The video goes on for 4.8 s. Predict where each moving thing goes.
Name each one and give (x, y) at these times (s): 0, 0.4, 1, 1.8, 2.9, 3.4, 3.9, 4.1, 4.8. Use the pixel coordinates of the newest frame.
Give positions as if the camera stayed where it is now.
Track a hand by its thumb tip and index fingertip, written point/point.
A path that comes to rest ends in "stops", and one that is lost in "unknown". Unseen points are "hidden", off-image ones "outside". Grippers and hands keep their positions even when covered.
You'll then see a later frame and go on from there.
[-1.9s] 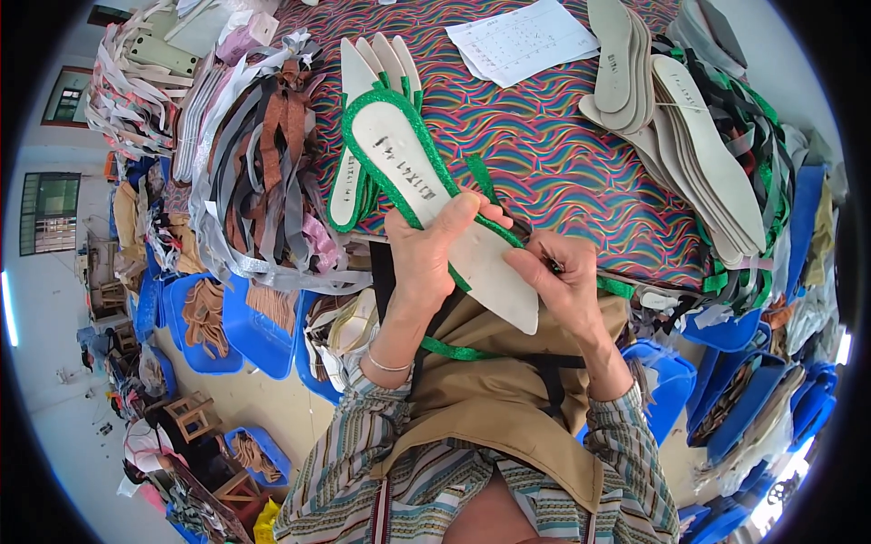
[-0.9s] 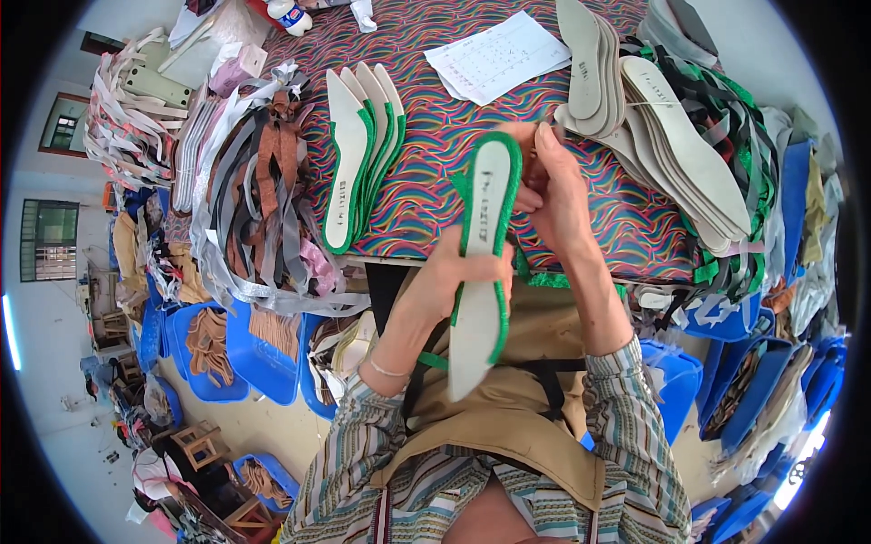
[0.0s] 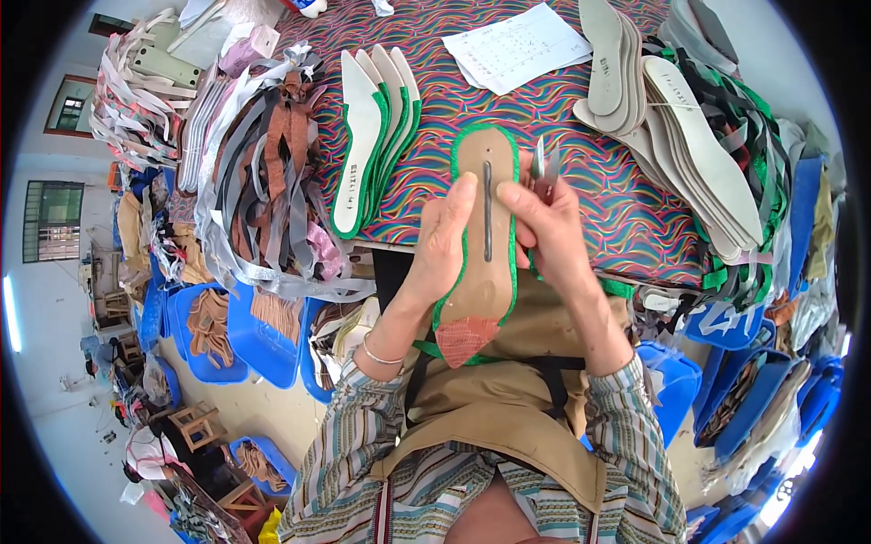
green-trimmed insole: (482, 242) (441, 205) (357, 108) hidden (303, 113) (285, 127) (319, 117) (334, 113) (386, 102)
stack of green-trimmed insoles: (373, 136) (373, 136) (373, 136) (393, 59) (346, 89) (341, 91) (466, 94) (435, 96) (455, 60)
red-handled thread snips: (543, 170) (550, 261) (536, 157) (539, 152) (549, 164) stops
left hand: (459, 176)/(517, 202) (367, 163)/(469, 170) (387, 188)/(340, 127) (408, 134)/(370, 91) (353, 109)/(335, 84) (336, 118)/(328, 81) (406, 133)/(402, 86) (388, 146)/(375, 101) (398, 112)/(411, 92)
right hand: (507, 182)/(504, 172) (510, 270)/(512, 259) (529, 166)/(534, 133) (547, 164)/(554, 141) (611, 197)/(623, 178) (794, 203)/(792, 193) (765, 198)/(763, 185) (756, 174)/(743, 165) (767, 165)/(762, 156)

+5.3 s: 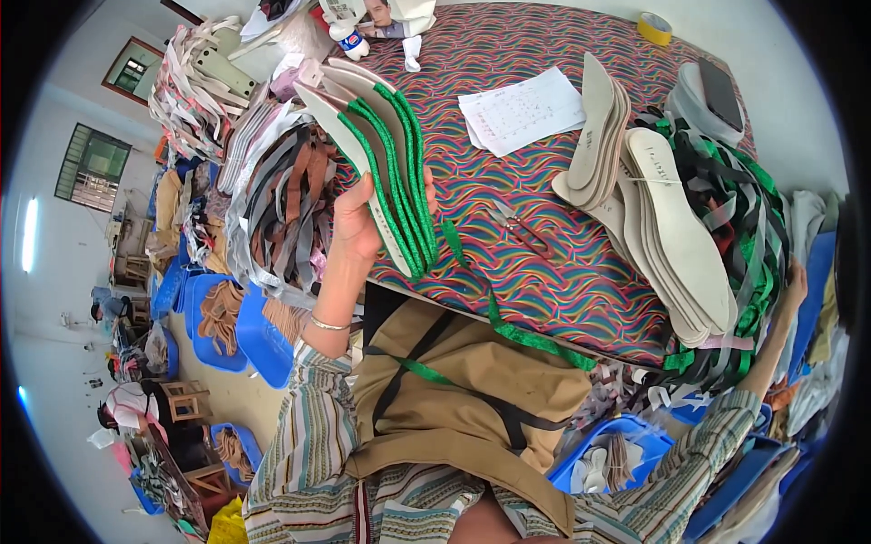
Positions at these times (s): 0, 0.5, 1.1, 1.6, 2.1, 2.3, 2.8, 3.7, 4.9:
green-trimmed insole: (359, 174) (357, 190) (481, 220) (407, 213) (406, 230) (406, 237) (405, 255) (355, 226) hidden
stack of green-trimmed insoles: (384, 166) (402, 181) (515, 223) (406, 203) (342, 252) (358, 269) (383, 261) (303, 233) (185, 131)
rubber band: hidden hidden (565, 226) (487, 240) (431, 244) (429, 273) (437, 299) (349, 311) hidden
left hand: (360, 180)/(414, 156) (362, 190)/(395, 158) (485, 253)/(533, 213) (404, 200)/(422, 176) (356, 205)/(387, 206) (374, 231)/(409, 238) (404, 258)/(444, 242) (390, 253)/(369, 232) (205, 129)/(182, 120)
right hand: (793, 262)/(790, 257) (825, 268)/(820, 262) (590, 227)/(581, 231) (515, 362)/(495, 310) (484, 334)/(490, 335) (522, 278)/(512, 291) (482, 220)/(473, 232) (337, 368)/(375, 222) (440, 294)/(426, 281)

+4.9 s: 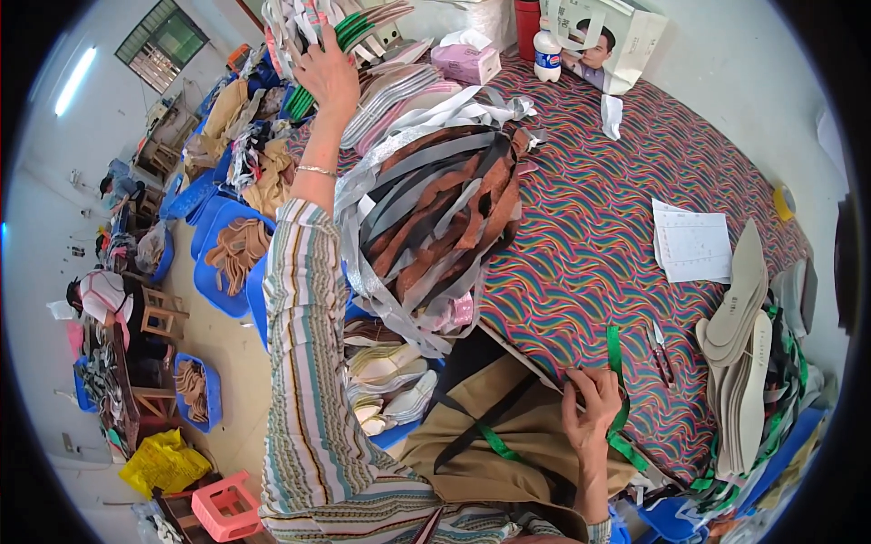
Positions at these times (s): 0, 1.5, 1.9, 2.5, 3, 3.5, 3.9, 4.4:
stack of green-trimmed insoles: (340, 48) (377, 92) stops
handwritten paper sheets: (691, 243) (691, 243) (691, 243) (691, 243) (691, 243) (692, 240) (675, 240) (662, 251)
left hand: (354, 58)/(332, 32) (686, 412)/(702, 403) (693, 449)/(709, 445) (700, 471)/(714, 472) (705, 458)/(719, 461) (690, 301)/(695, 279) (657, 293)/(662, 266) (644, 288)/(650, 266)
right hand: (576, 385)/(575, 373) (568, 390)/(573, 380) (570, 393)/(574, 382) (568, 385)/(569, 378) (564, 387)/(567, 377) (561, 393)/(566, 381) stops

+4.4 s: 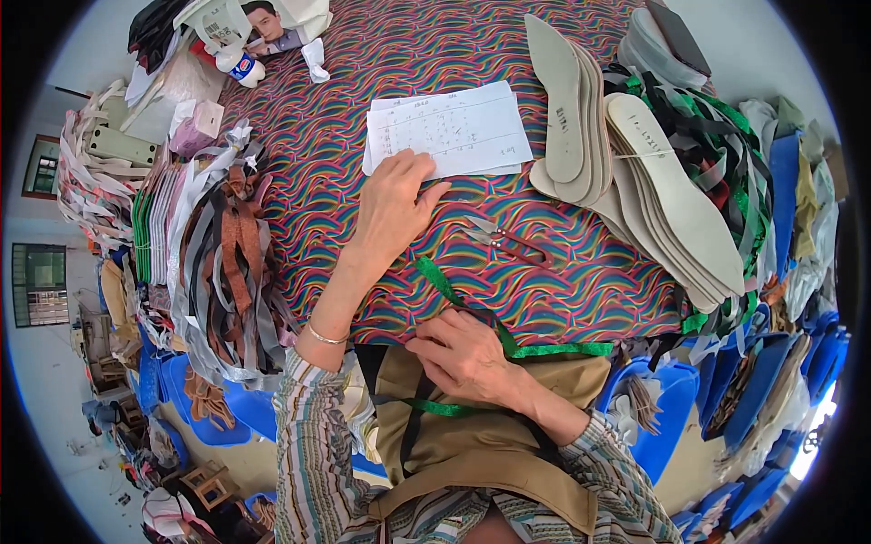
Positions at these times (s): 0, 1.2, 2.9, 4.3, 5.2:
left hand: (443, 188)/(430, 164) (468, 189)/(464, 152) (463, 183)/(457, 147) (443, 191)/(439, 164) (410, 184)/(428, 153)

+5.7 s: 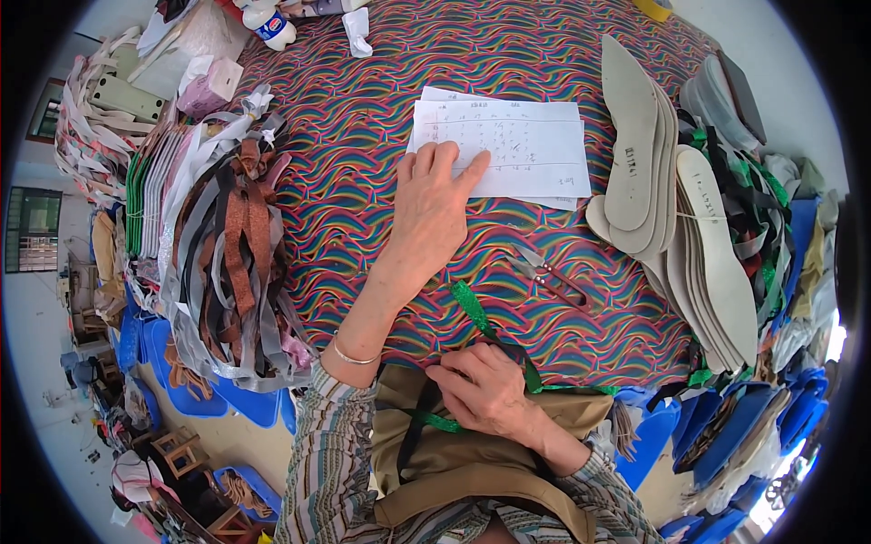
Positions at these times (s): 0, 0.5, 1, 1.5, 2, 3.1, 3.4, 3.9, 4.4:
small stack of plain insoles: (638, 152) (638, 152) (639, 149) (709, 145) (683, 256) (684, 331) (679, 329) (719, 370) (711, 371)
banded bundle of plain insoles: (710, 258) (710, 258) (710, 258) (710, 258) (710, 258) (710, 258) (739, 294) (734, 285) (725, 285)
left hand: (455, 192)/(483, 156) (459, 190)/(484, 157) (404, 152)/(417, 126) (351, 132)/(350, 110) (664, 336)/(677, 284) (650, 330)/(668, 315) (663, 317)/(697, 306) (666, 355)/(702, 329) (692, 274)/(698, 253)

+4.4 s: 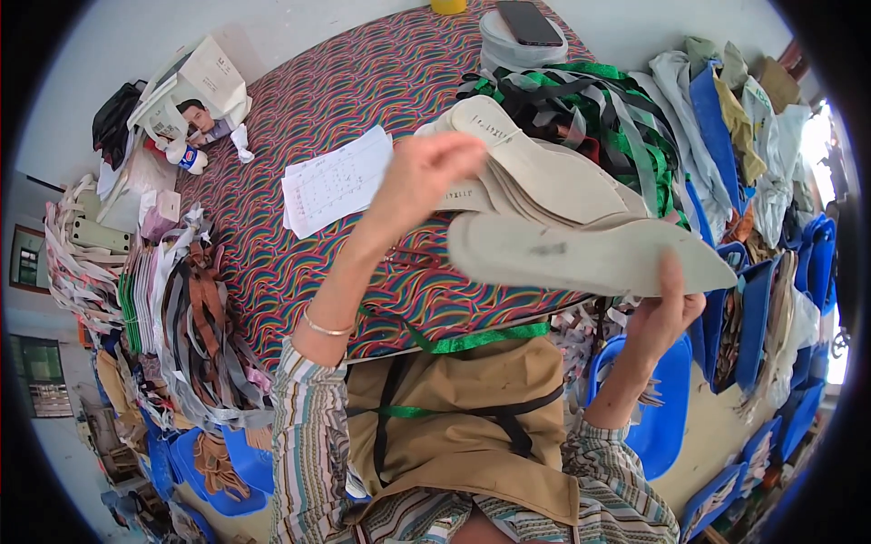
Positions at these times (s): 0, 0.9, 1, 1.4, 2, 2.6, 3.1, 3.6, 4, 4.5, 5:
small stack of plain insoles: (585, 256) (574, 189) (565, 182) (530, 178) (534, 191) (501, 199) (527, 249) (607, 311) (639, 347) (628, 394) (652, 419)
banded bundle of plain insoles: (538, 174) (530, 191) (525, 193) (458, 175) (506, 209) (481, 210) (506, 219) (550, 295) (599, 312) (591, 355) (641, 405)
left hand: (483, 185)/(492, 167) (503, 174)/(492, 166) (505, 177)/(493, 169) (541, 215)/(532, 200) (467, 187)/(431, 131) (466, 185)/(429, 141) (490, 276)/(460, 225) (545, 408)/(534, 363) (549, 389)/(570, 356) (575, 171)/(612, 150) (599, 225)/(633, 209)
right hand: (665, 258)/(664, 241) (650, 225)/(640, 221) (647, 229)/(638, 223) (609, 211)/(598, 202) (587, 255)/(575, 256) (573, 249)/(573, 231) (631, 268)/(602, 243) (665, 316)/(638, 294) (653, 311)/(638, 293) (651, 351)/(631, 334) (659, 426)/(659, 406)

